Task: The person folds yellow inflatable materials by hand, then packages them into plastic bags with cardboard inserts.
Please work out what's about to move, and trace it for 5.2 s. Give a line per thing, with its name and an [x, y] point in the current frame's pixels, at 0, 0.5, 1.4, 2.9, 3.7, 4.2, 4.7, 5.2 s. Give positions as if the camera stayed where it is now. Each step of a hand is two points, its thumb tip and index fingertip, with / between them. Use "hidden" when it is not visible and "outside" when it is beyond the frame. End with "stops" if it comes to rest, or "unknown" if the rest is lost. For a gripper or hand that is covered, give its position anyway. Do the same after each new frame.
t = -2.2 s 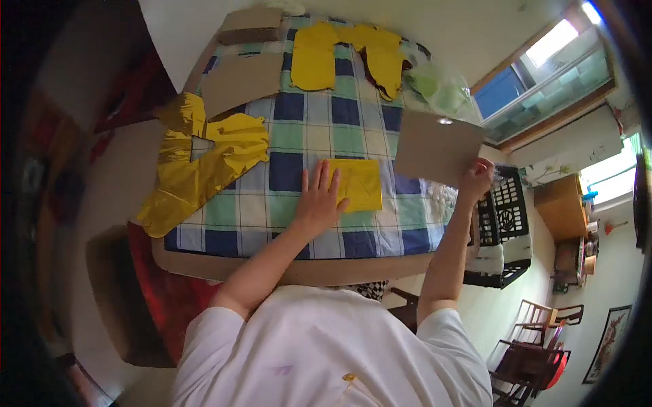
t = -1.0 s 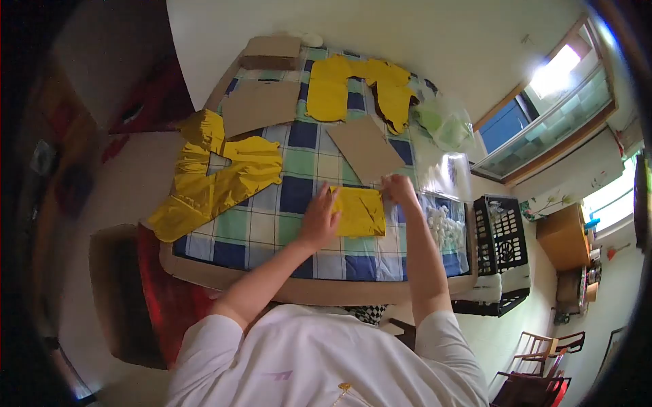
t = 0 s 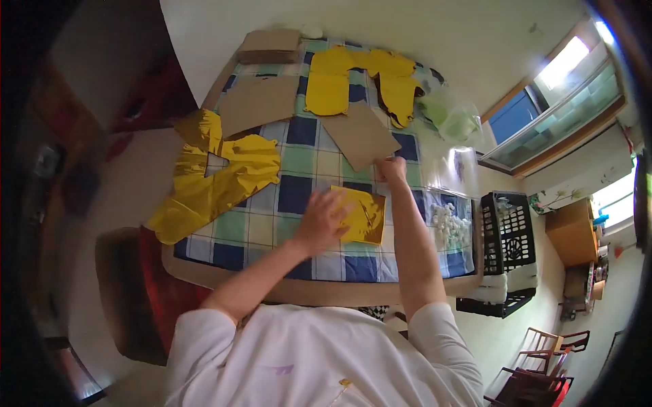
folded yellow foil balloon: [357, 215] [355, 215] [351, 243] [351, 219] stops
brown cardboard insert: [360, 135] [359, 133] [347, 215] stops
left hand: [346, 226]/[353, 205] [339, 246]/[346, 219] [321, 206]/[322, 187] [328, 191]/[326, 177] [345, 221]/[341, 194] [345, 223]/[337, 191] [343, 236]/[350, 204] [327, 226]/[348, 205]
right hand: [375, 157]/[379, 167] [380, 145]/[400, 147] [382, 227]/[389, 213] [347, 210]/[345, 194] [351, 213]/[349, 194] [364, 212]/[375, 191] unknown

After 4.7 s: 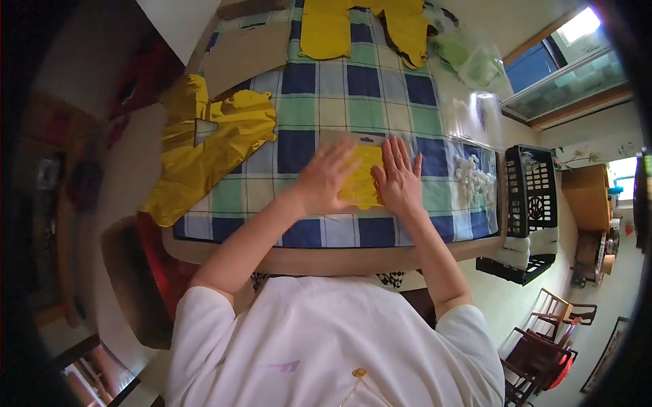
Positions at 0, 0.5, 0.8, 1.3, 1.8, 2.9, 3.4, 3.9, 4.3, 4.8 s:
folded yellow foil balloon: [361, 176] [363, 175] [365, 174] [373, 173] stops
left hand: [354, 197]/[361, 159] [336, 185]/[359, 160] [343, 178]/[363, 154] [354, 161]/[362, 153] [353, 161]/[362, 152] [354, 163]/[360, 152] [351, 163]/[362, 153] [348, 165]/[361, 154] stops

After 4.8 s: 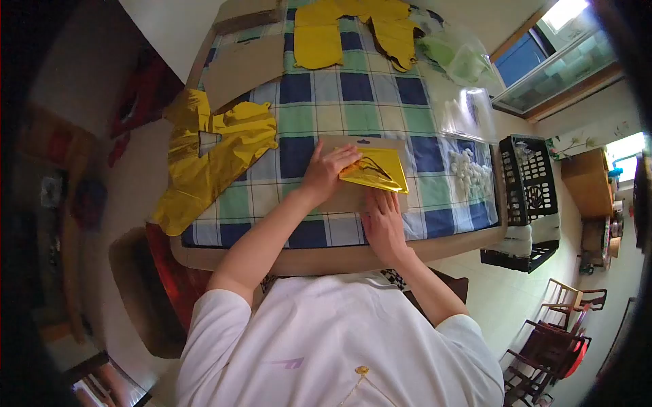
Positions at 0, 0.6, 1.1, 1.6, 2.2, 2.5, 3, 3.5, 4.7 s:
left hand: [347, 172]/[359, 155] [344, 169]/[359, 156] [345, 170]/[359, 156] [347, 170]/[358, 156] [345, 170]/[358, 154] [345, 169]/[359, 155] [347, 173]/[358, 156] [346, 168]/[359, 154] [364, 183]/[347, 145]
right hand: [365, 213]/[367, 194] [408, 216]/[408, 202] [458, 212]/[459, 198] [365, 198]/[365, 181] [431, 203]/[420, 191] [384, 224]/[384, 206] [384, 205]/[381, 195] [377, 168]/[376, 149] [376, 175]/[385, 150]

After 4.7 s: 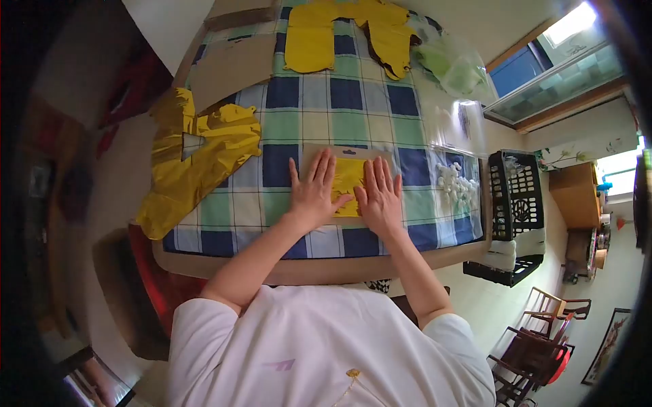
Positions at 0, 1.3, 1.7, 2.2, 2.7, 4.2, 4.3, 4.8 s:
folded yellow foil balloon: [347, 186] [347, 186] [347, 186] [347, 186] [347, 186] [347, 186] [347, 186] [380, 203]
brown cardboard insert: [347, 183] [347, 183] [347, 183] [347, 183] [347, 183] [347, 183] [347, 183] [373, 199]
clear plastic bag with printed warning: hidden [454, 125] [393, 114] [377, 82] [356, 113] stops
right hand: [360, 188]/[371, 162] [466, 126]/[464, 125] [375, 122]/[374, 116] [409, 119]/[412, 114] [467, 129]/[475, 122] [381, 185]/[384, 182] [372, 192]/[377, 177] [398, 215]/[406, 197]

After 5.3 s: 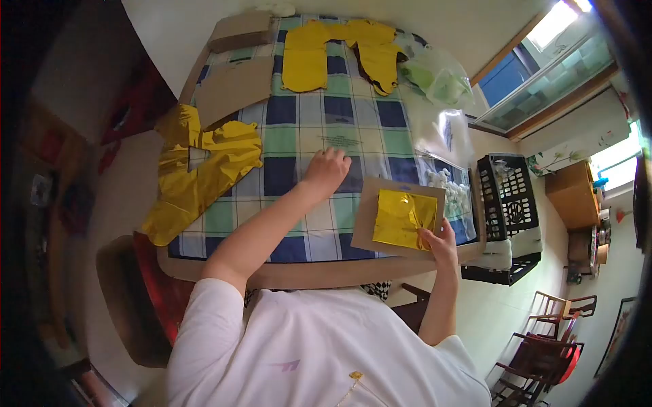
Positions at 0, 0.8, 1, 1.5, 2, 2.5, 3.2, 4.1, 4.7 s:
folded yellow foil balloon: [405, 219] [350, 216] [348, 211] [338, 212] [336, 264] [332, 262] [331, 180] stops
brown cardboard insert: [398, 217] [344, 216] [343, 211] [330, 216] [331, 259] [327, 254] [326, 180] stops
clear plastic bag with printed warning: [341, 151] [346, 157] [345, 159] [335, 165] [331, 214] [328, 251] [327, 179] stops
left hand: [338, 173]/[340, 165] [352, 178]/[352, 175] [351, 184]/[352, 182] [295, 178]/[291, 166] [286, 245]/[289, 251] [286, 284]/[283, 292] [321, 243]/[322, 219] [329, 254]/[333, 235] [334, 240]/[343, 227]
right hand: [419, 230]/[426, 214] [365, 224]/[384, 197] [364, 219]/[383, 194] [374, 191]/[374, 189] [370, 241]/[367, 241] [367, 279]/[363, 282] [353, 220]/[363, 213] [356, 208]/[358, 203] [473, 212]/[477, 213]

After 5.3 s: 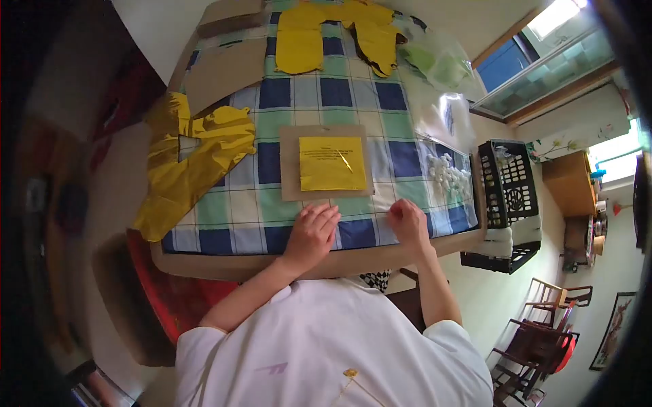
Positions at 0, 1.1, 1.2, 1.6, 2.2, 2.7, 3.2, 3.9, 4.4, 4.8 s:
left hand: [332, 230]/[338, 217] [332, 229]/[338, 217] [331, 228]/[337, 217] [353, 215]/[356, 208] [361, 217]/[357, 214] [295, 183]/[296, 184] [141, 152]/[138, 150] [298, 212]/[298, 199] [294, 192]/[293, 190] [295, 189]/[293, 188]
right hand: [392, 211]/[395, 210] [372, 187]/[379, 181] [372, 188]/[379, 183] [366, 200]/[364, 203] [364, 203]/[364, 206] [376, 200]/[376, 202] [376, 201]/[375, 199] [374, 206]/[374, 199] [373, 209]/[374, 196] [370, 188]/[375, 187]

